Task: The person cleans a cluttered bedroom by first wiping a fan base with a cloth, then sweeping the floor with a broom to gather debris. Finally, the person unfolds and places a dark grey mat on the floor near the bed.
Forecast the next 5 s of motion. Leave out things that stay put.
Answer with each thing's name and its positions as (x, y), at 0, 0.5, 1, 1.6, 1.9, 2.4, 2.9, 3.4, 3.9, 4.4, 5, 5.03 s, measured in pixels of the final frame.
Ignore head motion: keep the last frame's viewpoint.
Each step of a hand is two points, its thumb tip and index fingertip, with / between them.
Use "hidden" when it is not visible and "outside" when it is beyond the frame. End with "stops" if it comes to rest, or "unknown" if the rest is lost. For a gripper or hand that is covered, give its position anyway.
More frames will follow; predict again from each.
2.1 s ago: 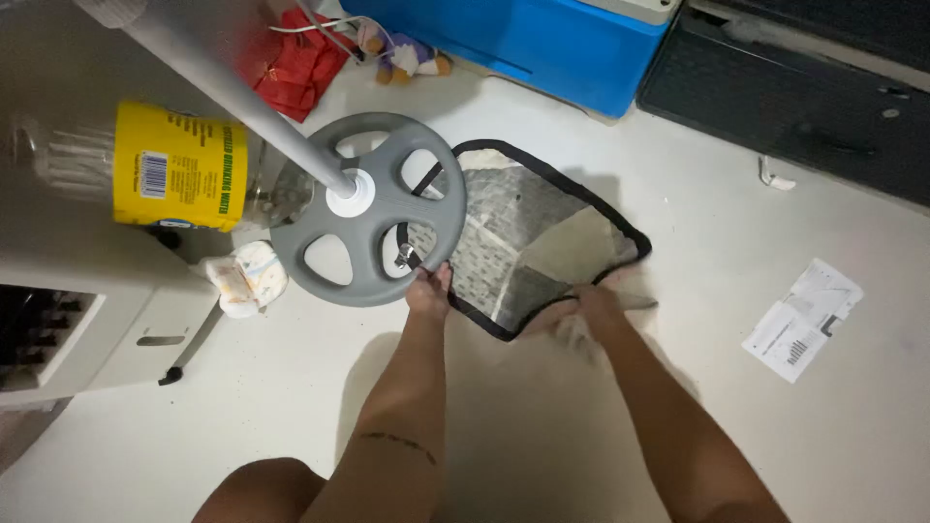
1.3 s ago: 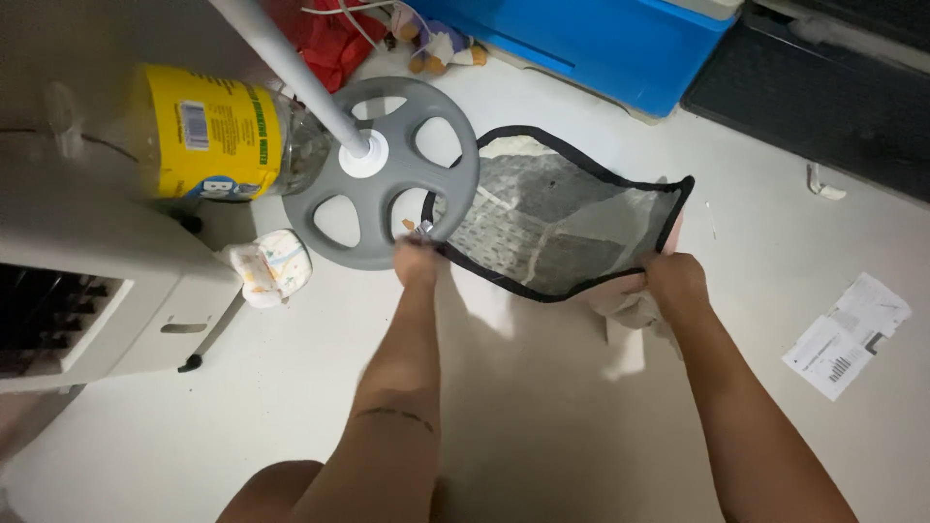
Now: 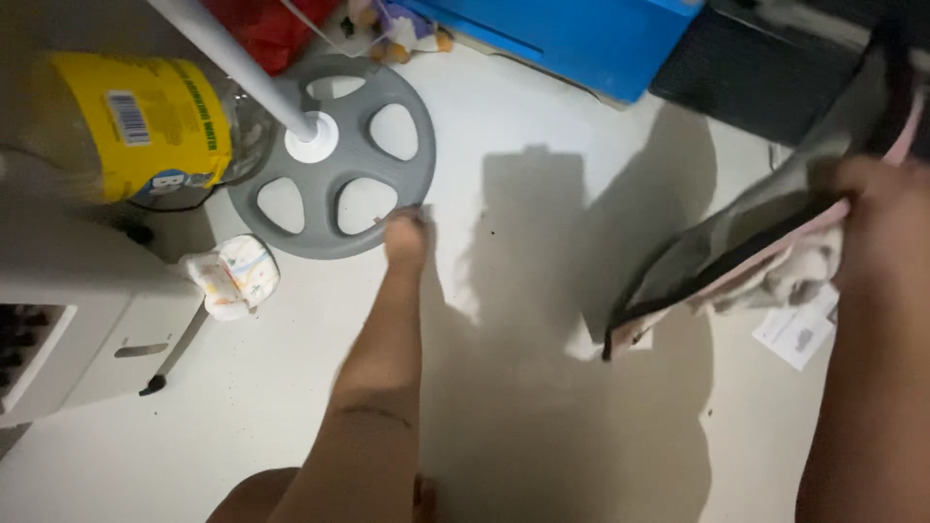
grey patchwork mat with black trim: (770, 218) (574, 204) (902, 271) (702, 76) outside (443, 107) (437, 102) stops
white cleaning cloth: (777, 279) (688, 268) outside (753, 193) (552, 95) (548, 214) (443, 144) (399, 216) (438, 217) (700, 310) hidden hidden
white patterned diaper: (232, 278) (232, 278) (232, 278) (232, 278) (232, 278) (232, 278) (232, 278) (235, 271) (221, 257) (589, 265) hidden hidden
left hand: (420, 217)/(418, 207) (421, 255)/(419, 257) (567, 242)/(537, 213) (565, 148)/(597, 98) (376, 39)/outside (429, 192)/(434, 181) (427, 147)/(436, 144) (259, 274)/(255, 280) (239, 247)/(237, 240) (545, 243)/(570, 219) unknown
right hand: (805, 183)/(797, 178) (684, 200)/(677, 217) outside (853, 33)/(854, 64) outside (542, 121)/(534, 107) (460, 129)/(480, 120) (388, 213)/(393, 194) (429, 210)/(430, 197) (736, 274)/(726, 273) unknown

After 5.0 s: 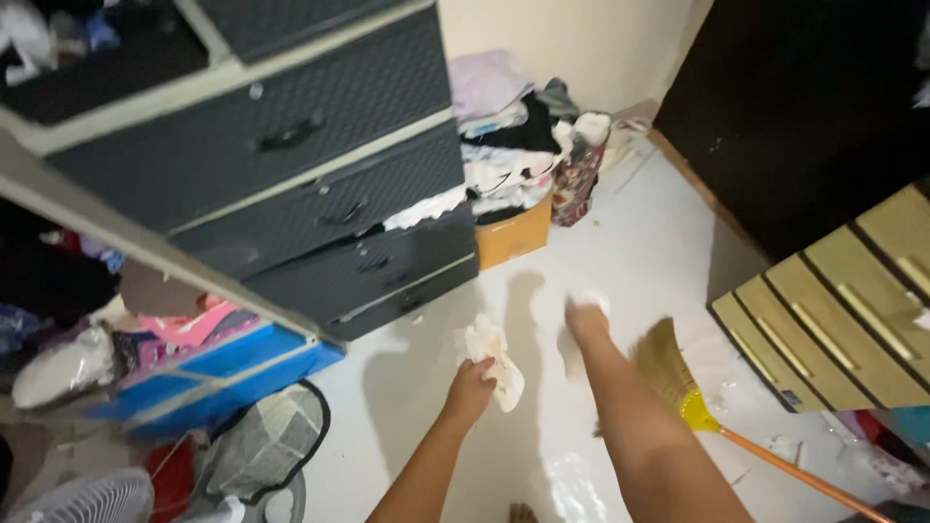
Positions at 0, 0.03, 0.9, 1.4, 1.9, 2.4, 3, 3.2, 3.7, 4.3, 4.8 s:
white cleaning cloth: (584, 308) (582, 286) hidden hidden hidden hidden hidden hidden hidden hidden hidden
white patterned diaper: (491, 359) (497, 352) (624, 343) outside outside outside outside outside hidden hidden hidden
straw broom with orange handle: (697, 411) (697, 411) (697, 411) (697, 411) (697, 411) (697, 411) (697, 411) (697, 411) (697, 411) (673, 416) (654, 381)
left hand: (492, 381)/(492, 362) (494, 376)/(494, 356) (583, 339)/(565, 296) (763, 476)/(766, 455) outside outside outside outside outside (737, 457)/(724, 443) (739, 464)/(715, 451)
right hand: (563, 291)/(577, 291) (558, 271)/(567, 263) (644, 351)/(625, 333) (798, 517)/(810, 487) outside outside outside outside outside outside outside

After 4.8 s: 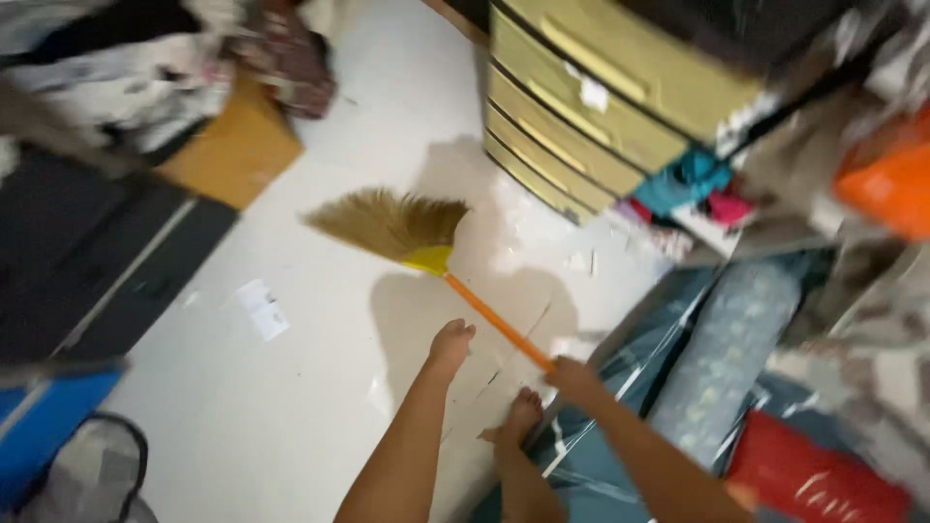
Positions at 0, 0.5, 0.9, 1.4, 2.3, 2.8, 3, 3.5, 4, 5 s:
straw broom with orange handle: (432, 263) (152, 415) outside outside outside outside outside outside (223, 451) (81, 478)
left hand: (472, 326)/(462, 320) (283, 437)/(288, 437) outside outside outside outside outside outside (211, 522)/outside (103, 491)/(113, 492)
right hand: (545, 380)/(550, 371) outside outside outside outside outside outside outside (296, 485)/(306, 491) outside

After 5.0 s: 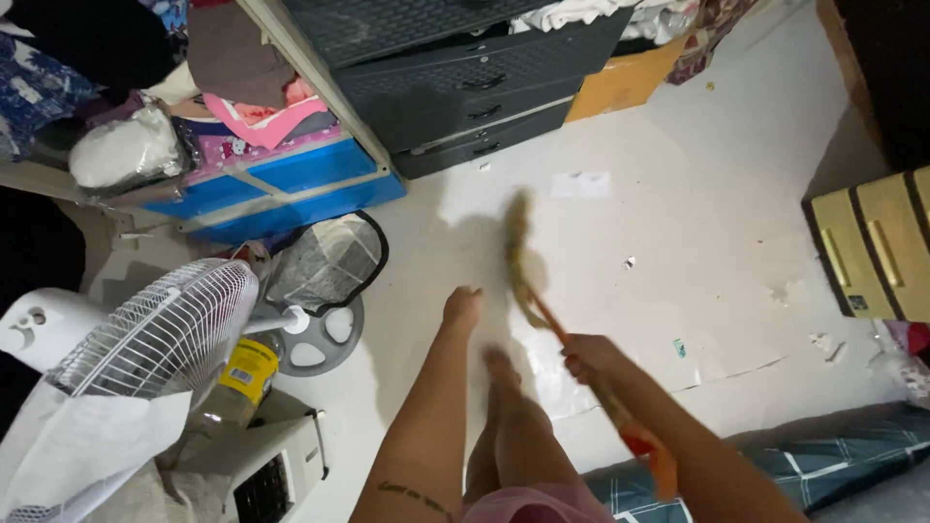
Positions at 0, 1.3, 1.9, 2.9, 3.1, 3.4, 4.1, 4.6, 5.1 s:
straw broom with orange handle: (520, 276) (608, 166) (703, 203) outside outside (557, 458) (802, 213) (779, 333) (794, 144)
left hand: (481, 288)/(468, 291) (615, 199)/(596, 206) (647, 227)/(627, 223) (442, 521)/(431, 499) (502, 475)/(492, 463) (632, 352)/(616, 345) (716, 181)/(694, 186) (719, 225)/(692, 223) (676, 117)/(664, 119)
right hand: (561, 348)/(557, 348) (648, 273)/(638, 275) (626, 288)/(630, 284) (433, 504)/(437, 498) (433, 473)/(433, 474) (569, 370)/(569, 362) (710, 188)/(710, 194) (689, 238)/(689, 230) (748, 112)/(745, 119)

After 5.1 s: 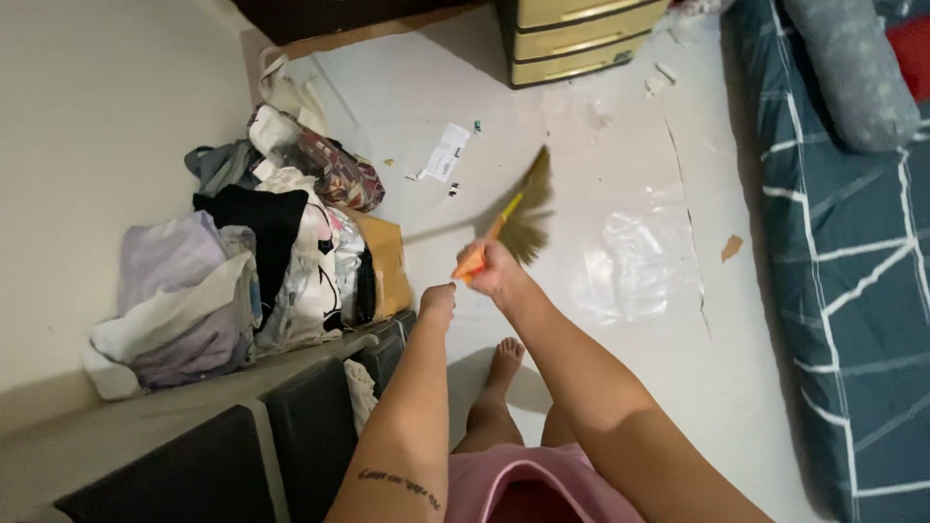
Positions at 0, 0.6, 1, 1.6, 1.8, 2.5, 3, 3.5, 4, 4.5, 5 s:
straw broom with orange handle: (513, 205) (513, 199) (465, 359) (469, 189) (442, 108) (371, 69) (365, 25) (331, 35) outside (411, 62) outside
white printed paper slip: (446, 153) (446, 153) (446, 153) (446, 153) (448, 98) (425, 34) stops
left hand: (456, 281)/(458, 293) (507, 261)/(511, 274) (493, 311)/(500, 318) (485, 264)/(491, 268) (474, 239)/(480, 247) (379, 189)/(388, 196) (367, 159)/(376, 168) (419, 109)/(426, 119) (411, 118)/(419, 129) (420, 80)/(430, 88) (427, 64)/(430, 82)
right hand: (474, 240)/(482, 246) (498, 293)/(503, 303) (521, 361)/(524, 358) (530, 153)/(536, 152) (523, 153)/(527, 151) (442, 140)/(447, 141) (415, 68)/(418, 71) (478, 13)/(483, 20) (494, 33)/(495, 36) (464, 47)/(473, 51) (459, 55)/(463, 49)

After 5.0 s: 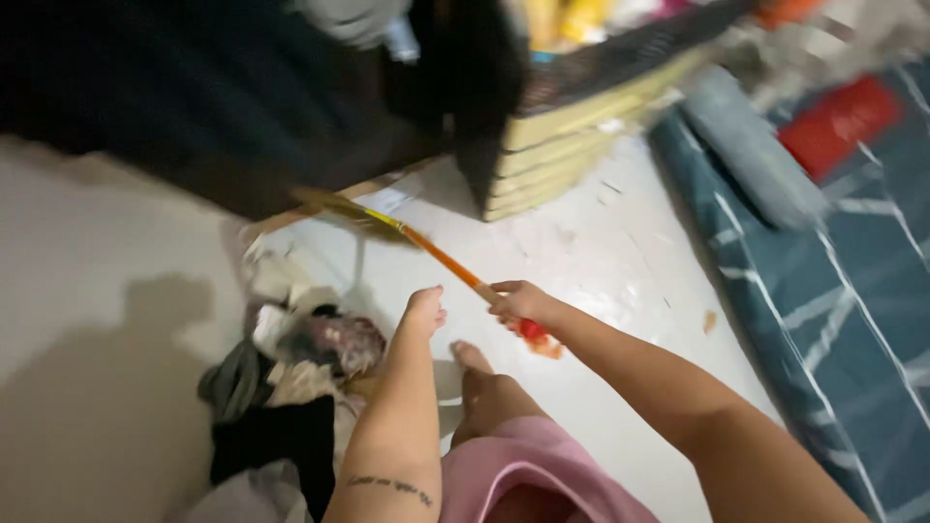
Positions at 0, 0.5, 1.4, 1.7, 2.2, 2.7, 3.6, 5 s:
straw broom with orange handle: (382, 219) (676, 302) (767, 341) (731, 192) (659, 224) (681, 218) (577, 273) (411, 186)
left hand: (442, 285)/(444, 294) (645, 337)/(643, 340) (682, 282)/(665, 293) (625, 265)/(614, 277) (587, 264)/(580, 279) (561, 267)/(555, 279) (496, 248)/(499, 253) (396, 255)/(403, 267)
right hand: (493, 311)/(488, 294) (662, 357)/(658, 360) (722, 317)/(718, 321) (675, 237)/(672, 237) (651, 308)/(655, 309) (638, 291)/(637, 301) (525, 307)/(522, 311) (428, 300)/(431, 303)

